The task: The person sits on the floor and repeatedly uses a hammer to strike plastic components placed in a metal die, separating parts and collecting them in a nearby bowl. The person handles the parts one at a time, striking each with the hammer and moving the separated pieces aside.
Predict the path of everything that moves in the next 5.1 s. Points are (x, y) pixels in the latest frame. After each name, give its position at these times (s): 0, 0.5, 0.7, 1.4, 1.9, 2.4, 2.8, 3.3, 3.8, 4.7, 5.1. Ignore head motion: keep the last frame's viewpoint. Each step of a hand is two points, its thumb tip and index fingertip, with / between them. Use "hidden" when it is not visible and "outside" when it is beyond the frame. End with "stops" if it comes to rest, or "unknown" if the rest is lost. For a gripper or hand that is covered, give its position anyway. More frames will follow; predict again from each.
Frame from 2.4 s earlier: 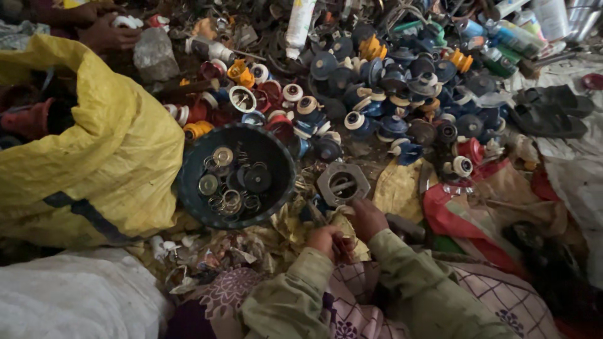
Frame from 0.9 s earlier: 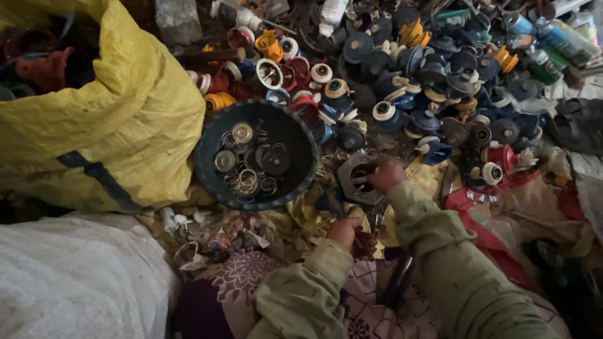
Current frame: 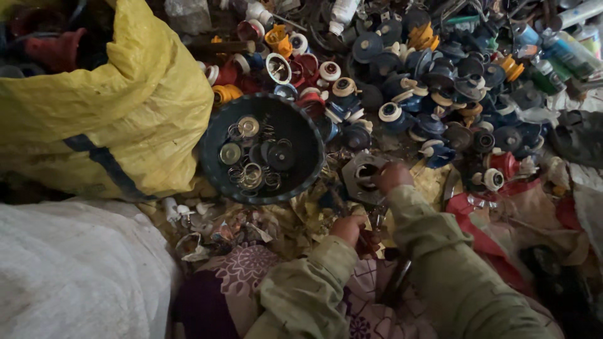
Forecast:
blue plastic cap with white tip: (330, 199) (330, 199) (329, 199) (329, 200) (330, 199) (329, 198) (330, 198) (333, 200) (334, 200) (336, 200) (343, 200)
left hand: (363, 216)/(372, 225) (360, 215)/(368, 223) (361, 214)/(368, 222) (362, 215)/(372, 220) (363, 216)/(372, 226) (362, 215)/(371, 222) (362, 214)/(370, 223) (364, 218)/(360, 228) (357, 222)/(363, 231) stops
right hand: (373, 179)/(380, 175) (364, 182)/(371, 175) (363, 186)/(365, 177) (363, 190)/(364, 181) (370, 187)/(371, 177) (366, 182)/(376, 172) (371, 183)/(374, 174) (360, 175)/(369, 172) (361, 175)/(369, 172) (359, 195)/(364, 193) (369, 188)/(368, 179)

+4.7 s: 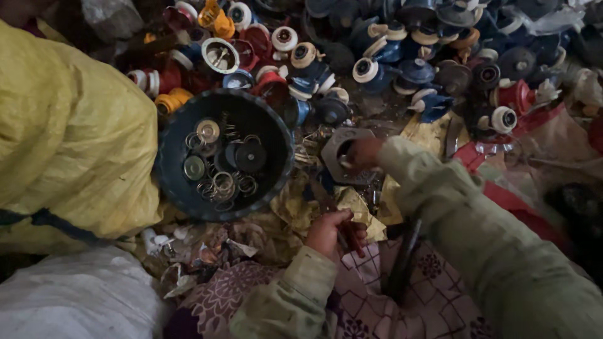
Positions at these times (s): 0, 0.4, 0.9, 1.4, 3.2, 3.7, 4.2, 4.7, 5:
red-handled pliers: (339, 218) (341, 220) (339, 218) (327, 221) (325, 233) (381, 243) (407, 252) (354, 222) (371, 222)
blue plastic cap with white tip: (316, 188) (323, 186) (321, 184) (323, 183) (331, 191) (414, 196) (443, 197) (455, 196) (432, 197)
left hand: (344, 211)/(355, 217) (343, 212)/(352, 217) (338, 210)/(349, 216) (328, 200)/(342, 210) (330, 231)/(336, 237) (373, 277)/(368, 267) (391, 270)/(390, 277) (359, 226)/(373, 228) (365, 233)/(374, 229)
right hand: (349, 167)/(354, 163) (354, 160)/(353, 149) (352, 157)/(355, 152) (341, 230)/(346, 222) (428, 202)/(424, 204) (454, 182)/(417, 185) (469, 188)/(436, 185) (489, 185)/(448, 179) (471, 185)/(434, 180)

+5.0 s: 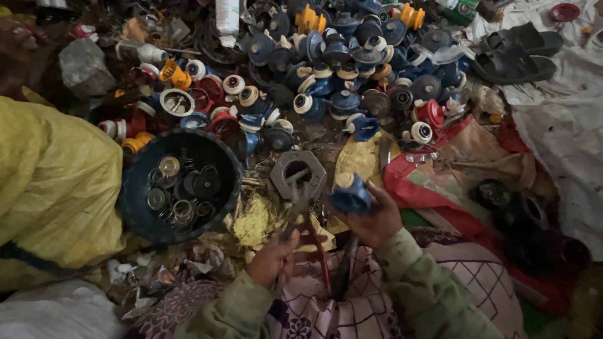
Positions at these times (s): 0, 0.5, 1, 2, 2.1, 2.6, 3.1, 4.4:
metal hammer: (350, 251) (350, 251) (350, 251) (363, 230) (363, 231) (350, 211) (368, 216) (373, 216)
red-handled pliers: (302, 222) (335, 248) (289, 238) (273, 218) (273, 217) (277, 215) (265, 227) (278, 231)
blue plastic cap with white tip: (350, 195) (360, 202) (304, 202) (259, 190) (260, 191) (259, 192) (256, 192) (265, 197)
left hand: (294, 231)/(309, 229) (317, 258)/(338, 255) (297, 252)/(295, 240) (284, 233)/(274, 229) (286, 234)/(272, 227) (298, 236)/(278, 224) (278, 235)/(276, 235) (289, 242)/(285, 234)
right hand: (377, 181)/(350, 181) (374, 179)/(357, 186) (346, 196)/(350, 190) (356, 207)/(353, 211) (356, 207)/(353, 210) (344, 221)/(347, 202) (355, 206)/(354, 210) (349, 210)/(350, 212)

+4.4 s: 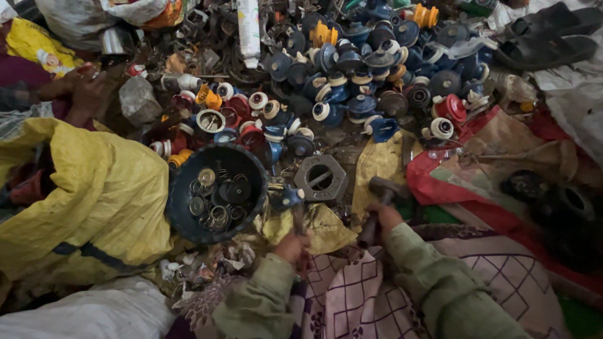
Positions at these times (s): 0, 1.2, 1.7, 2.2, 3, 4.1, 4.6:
red-handled pliers: (300, 228) (302, 236) (293, 227) (291, 222) (271, 217) (295, 223) (279, 235)
left hand: (310, 238)/(307, 231) (308, 239)/(308, 243) (302, 230)/(302, 226) (286, 225)/(288, 226) (265, 208)/(275, 211) (286, 221)/(297, 228) (283, 227)/(285, 237)

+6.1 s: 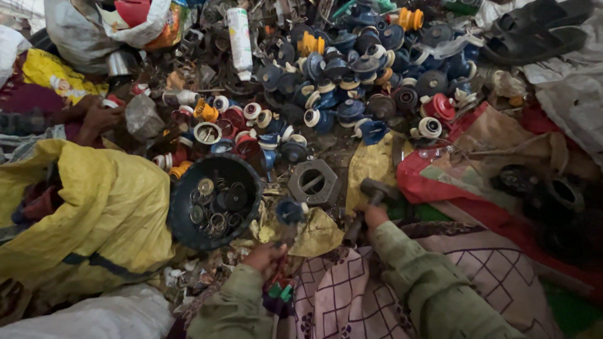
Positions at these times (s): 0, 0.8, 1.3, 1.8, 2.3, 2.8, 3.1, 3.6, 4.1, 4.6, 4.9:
metal hammer: (371, 205) (373, 203) (371, 205) (336, 187) (374, 207) stops
red-handled pliers: (285, 245) (289, 237) (292, 234) (298, 233) (286, 236) (274, 225) (270, 221) (269, 221) (282, 239) (288, 246) (283, 235)
blue plastic cap with white tip: (291, 211) (286, 206) (282, 207) (281, 204) (280, 205) (280, 205) (280, 205) (280, 205) (293, 212) (292, 218) (288, 212)
left hand: (282, 247)/(284, 247) (285, 233)/(291, 240) (300, 238)/(298, 237) (310, 239)/(305, 232) (286, 244)/(288, 248) (271, 235)/(271, 220) (267, 232)/(272, 221) (263, 227)/(268, 221) (283, 252)/(285, 247) (291, 263)/(293, 252) (288, 248)/(289, 249)
right hand: (355, 207)/(357, 210) (357, 205)/(358, 208) (355, 210)/(352, 209) (334, 215)/(344, 186) (362, 207)/(365, 209) stops

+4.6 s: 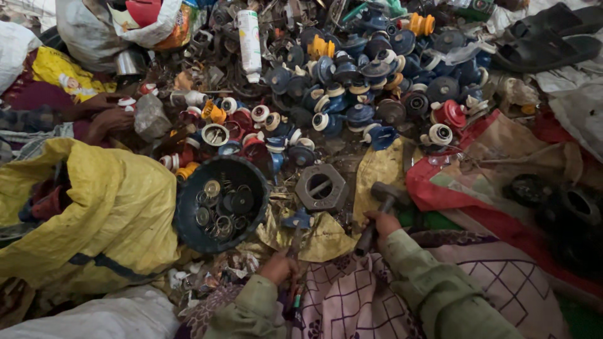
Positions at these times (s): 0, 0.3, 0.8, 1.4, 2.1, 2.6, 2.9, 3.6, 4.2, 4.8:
metal hammer: (382, 213) (381, 211) (377, 211) (382, 211) (354, 192) (328, 213) (350, 189) (389, 215) (409, 209) (394, 217)
red-handled pliers: (294, 249) (289, 238) (286, 235) (281, 233) (284, 230) (290, 231) (288, 230) (215, 233) (211, 232) (251, 230)
blue plastic cap with white tip: (298, 220) (295, 214) (285, 207) (292, 208) (293, 207) (294, 212) (290, 209) (217, 176) hidden hidden
left hand: (296, 266)/(298, 255) (294, 251)/(294, 252) (300, 247)/(298, 250) (287, 241)/(289, 247) (296, 245)/(292, 246) (298, 246)/(294, 245) (300, 248)/(295, 247) (233, 262)/(230, 256) (210, 254)/(206, 243) (246, 251)/(248, 232)
right hand: (367, 212)/(369, 215) (366, 213)/(367, 214) (364, 213)/(368, 214) (365, 213)/(370, 215) (350, 216)/(358, 196) (327, 231)/(323, 209) (348, 216)/(355, 192) (368, 211)/(367, 214) (372, 201)/(372, 204) (385, 235)/(390, 226)

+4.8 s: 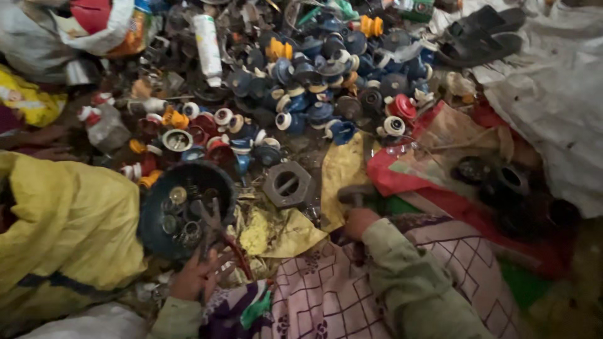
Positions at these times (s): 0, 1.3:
metal hammer: (355, 209) (364, 218)
red-handled pliers: (215, 235) (273, 267)
left hand: (211, 257)/(212, 238) (223, 238)/(234, 231)
right hand: (347, 226)/(351, 218) (461, 153)/(459, 148)

